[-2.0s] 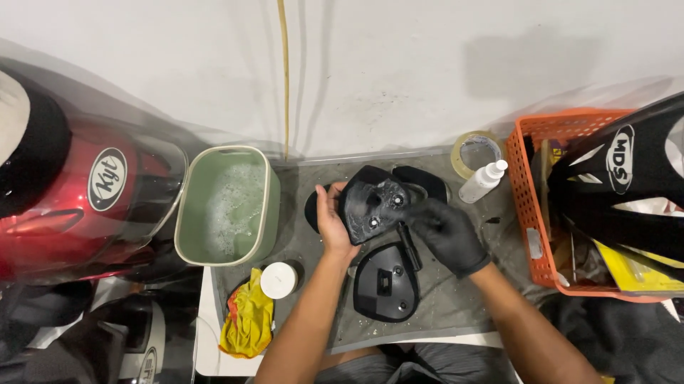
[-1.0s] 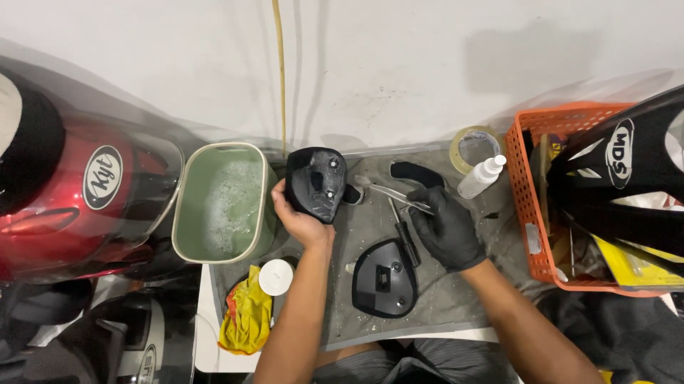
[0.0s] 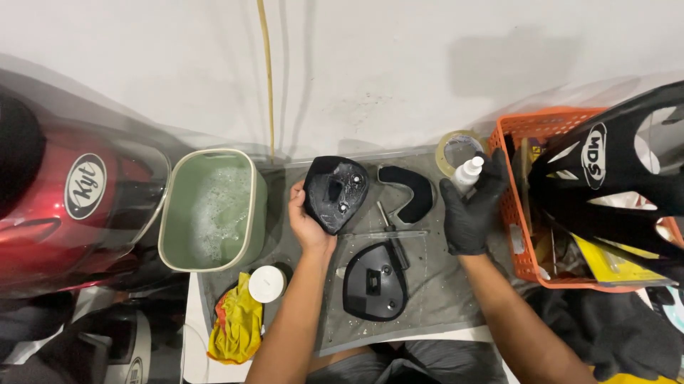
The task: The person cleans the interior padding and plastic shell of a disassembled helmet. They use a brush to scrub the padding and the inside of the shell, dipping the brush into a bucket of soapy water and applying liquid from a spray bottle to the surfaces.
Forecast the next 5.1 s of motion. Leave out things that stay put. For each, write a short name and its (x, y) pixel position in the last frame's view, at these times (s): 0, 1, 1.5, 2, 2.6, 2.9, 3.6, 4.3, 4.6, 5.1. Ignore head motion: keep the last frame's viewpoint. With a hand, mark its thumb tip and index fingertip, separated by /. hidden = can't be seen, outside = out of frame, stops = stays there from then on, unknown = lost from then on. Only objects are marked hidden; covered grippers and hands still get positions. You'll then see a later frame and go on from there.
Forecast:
black helmet cheek pad with plastic shell: (336, 192) (347, 187) (347, 188) (343, 185) (333, 182) (329, 183) (341, 173) (349, 168) (332, 181) (330, 190)
clear plastic toothbrush: (393, 234) (393, 234) (393, 234) (393, 234) (393, 234) (368, 236) (262, 225) (237, 177) (329, 170) (374, 190)
small white spray bottle: (465, 176) (425, 232) (423, 238) (436, 223) (464, 188) stops
left hand: (300, 192)/(307, 185) (315, 191)/(320, 182) (313, 189)/(319, 181) (309, 189)/(315, 179) (302, 186)/(309, 179) (297, 185)/(307, 180) (308, 186)/(312, 177) (307, 182)/(315, 179) (303, 184)/(306, 177) (298, 191)/(302, 191)
right hand: (439, 179)/(499, 156) (413, 215)/(411, 228) (409, 230)/(415, 247) (425, 207)/(418, 215) (446, 193)/(504, 164) (397, 256)/(381, 236) (300, 226)/(275, 211) (253, 161)/(254, 162) (357, 161)/(353, 171) (397, 207)/(394, 196)

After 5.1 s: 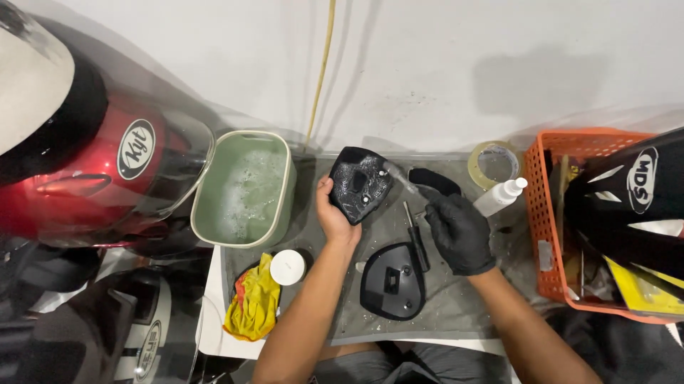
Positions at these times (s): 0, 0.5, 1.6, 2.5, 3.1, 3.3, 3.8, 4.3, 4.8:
black helmet cheek pad with plastic shell: (360, 183) (363, 185) (359, 184) (364, 186) (374, 189) (376, 191) (377, 193) (370, 188) (366, 186)
clear plastic toothbrush: (411, 187) (409, 195) (412, 202) (419, 210) (417, 202) (417, 200) (421, 196) (423, 194) (417, 211)
left hand: (329, 181)/(332, 181) (333, 180)/(337, 182) (329, 181)/(333, 183) (334, 180)/(339, 181) (347, 181)/(348, 181) (351, 182)/(352, 182) (352, 183)/(354, 182) (339, 180)/(342, 180) (336, 179)/(338, 181)

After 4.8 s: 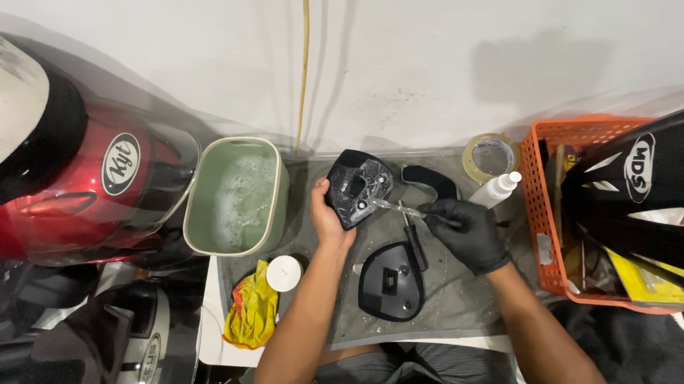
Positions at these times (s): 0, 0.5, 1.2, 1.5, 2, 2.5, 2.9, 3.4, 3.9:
black helmet cheek pad with plastic shell: (358, 187) (354, 186) (361, 189) (362, 189) (380, 204) (383, 210) stops
clear plastic toothbrush: (409, 211) (415, 191) (406, 204) (401, 210) (401, 229) (405, 230) (410, 228) (405, 229) (402, 217)
left hand: (327, 182)/(330, 183) (325, 183)/(328, 184) (330, 184)/(334, 186) (331, 184)/(334, 183) (332, 176)/(361, 182) (333, 174)/(374, 188) (351, 177)/(369, 186) (360, 183)/(370, 187) (360, 189)/(373, 187)
right hand: (427, 214)/(421, 203) (432, 200)/(430, 189) (423, 215)/(418, 202) (419, 223)/(417, 215) (409, 241)/(405, 228) (413, 239)/(409, 224) (420, 236)/(417, 221) (414, 239)/(411, 226) (417, 228)/(413, 214)

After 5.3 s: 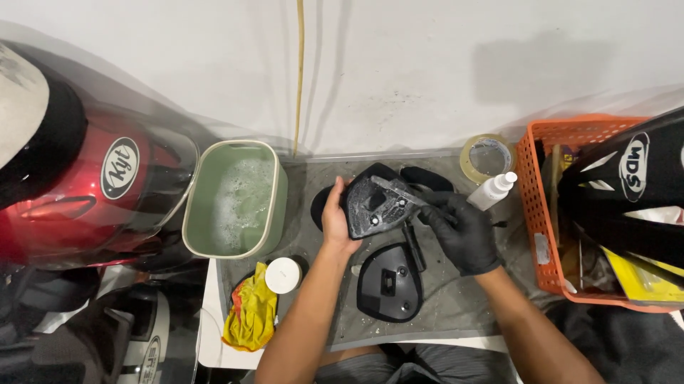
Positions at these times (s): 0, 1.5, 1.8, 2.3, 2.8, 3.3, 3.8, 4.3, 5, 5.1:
black helmet cheek pad with plastic shell: (377, 202) (380, 205) (382, 206) (385, 209) (384, 209) (377, 203) (356, 192) (355, 192) (369, 199) (368, 199)
clear plastic toothbrush: (408, 196) (399, 199) (400, 207) (403, 224) (401, 230) (399, 216) (414, 197) (408, 212) (413, 193) (410, 197)
left hand: (341, 179)/(357, 183) (352, 183)/(360, 185) (353, 185)/(365, 185) (354, 188)/(365, 187) (353, 188)/(364, 187) (345, 185)/(355, 184) (318, 175)/(335, 180) (316, 174)/(337, 179) (332, 175)/(351, 180) (331, 174)/(352, 180)
right hand: (425, 207)/(427, 196) (416, 212)/(419, 196) (417, 222)/(417, 209) (412, 232)/(410, 219) (410, 234)/(406, 224) (415, 219)/(410, 209) (424, 207)/(423, 197) (420, 218)/(419, 207) (430, 206)/(430, 194) (429, 207)/(429, 196)

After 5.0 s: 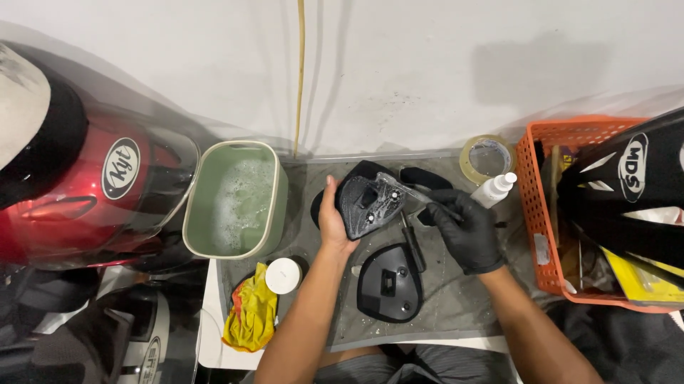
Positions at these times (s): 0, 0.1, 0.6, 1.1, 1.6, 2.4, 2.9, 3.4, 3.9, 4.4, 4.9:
black helmet cheek pad with plastic shell: (369, 199) (368, 199) (358, 193) (350, 191) (348, 190) (346, 188) (350, 190) (370, 191) stops
clear plastic toothbrush: (413, 193) (409, 197) (409, 198) (409, 195) (405, 206) (393, 212) (404, 203) (404, 203) (408, 200) (394, 233) (395, 220)
left hand: (331, 175)/(351, 180) (331, 174)/(352, 180) (317, 175)/(341, 176) (307, 175)/(332, 173) (306, 177)/(330, 173) (307, 177)/(328, 168) (316, 178)/(338, 170) (322, 181)/(362, 172) (350, 176)/(361, 181) (362, 184)/(370, 193) (356, 182)/(363, 194)
right hand: (430, 206)/(430, 194) (429, 207)/(429, 197) (427, 207)/(427, 200) (430, 207)/(429, 195) (423, 217)/(421, 204) (414, 229)/(411, 215) (419, 220)/(420, 208) (421, 212)/(423, 202) (424, 211)/(426, 203) (413, 235)/(412, 225) (415, 226)/(416, 219)

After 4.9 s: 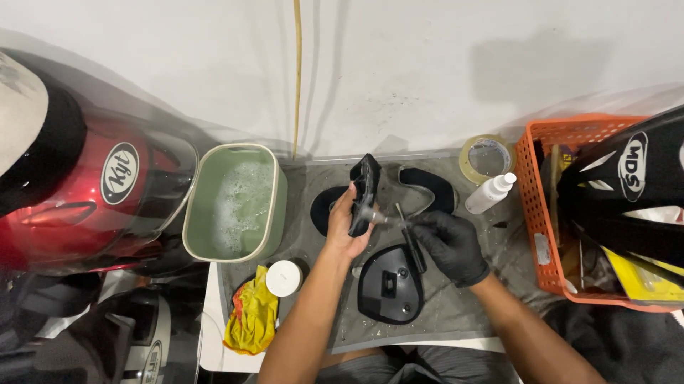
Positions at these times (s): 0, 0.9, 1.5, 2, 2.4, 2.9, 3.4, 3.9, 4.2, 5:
black helmet cheek pad with plastic shell: (364, 193) (364, 192) (363, 192) (361, 192) (369, 197) (366, 194) (367, 172) (375, 167) (358, 183) (377, 199)
clear plastic toothbrush: (393, 221) (392, 230) (393, 225) (392, 229) (410, 215) (403, 226) (251, 210) (255, 193) (357, 149) (419, 187)
left hand: (355, 184)/(362, 195) (355, 184)/(362, 194) (351, 184)/(361, 181) (349, 183)/(358, 186) (356, 186)/(367, 184) (353, 186)/(361, 181) (343, 175)/(347, 167) (351, 184)/(344, 174) (356, 190)/(343, 164) (386, 216)/(370, 176)
right hand: (414, 227)/(415, 220) (407, 233)/(409, 226) (413, 230)/(415, 224) (410, 230)/(412, 225) (424, 214)/(425, 213) (418, 228)/(419, 225) (280, 216)/(272, 209) (260, 188)/(267, 189) (369, 157)/(371, 165) (437, 201)/(435, 188)

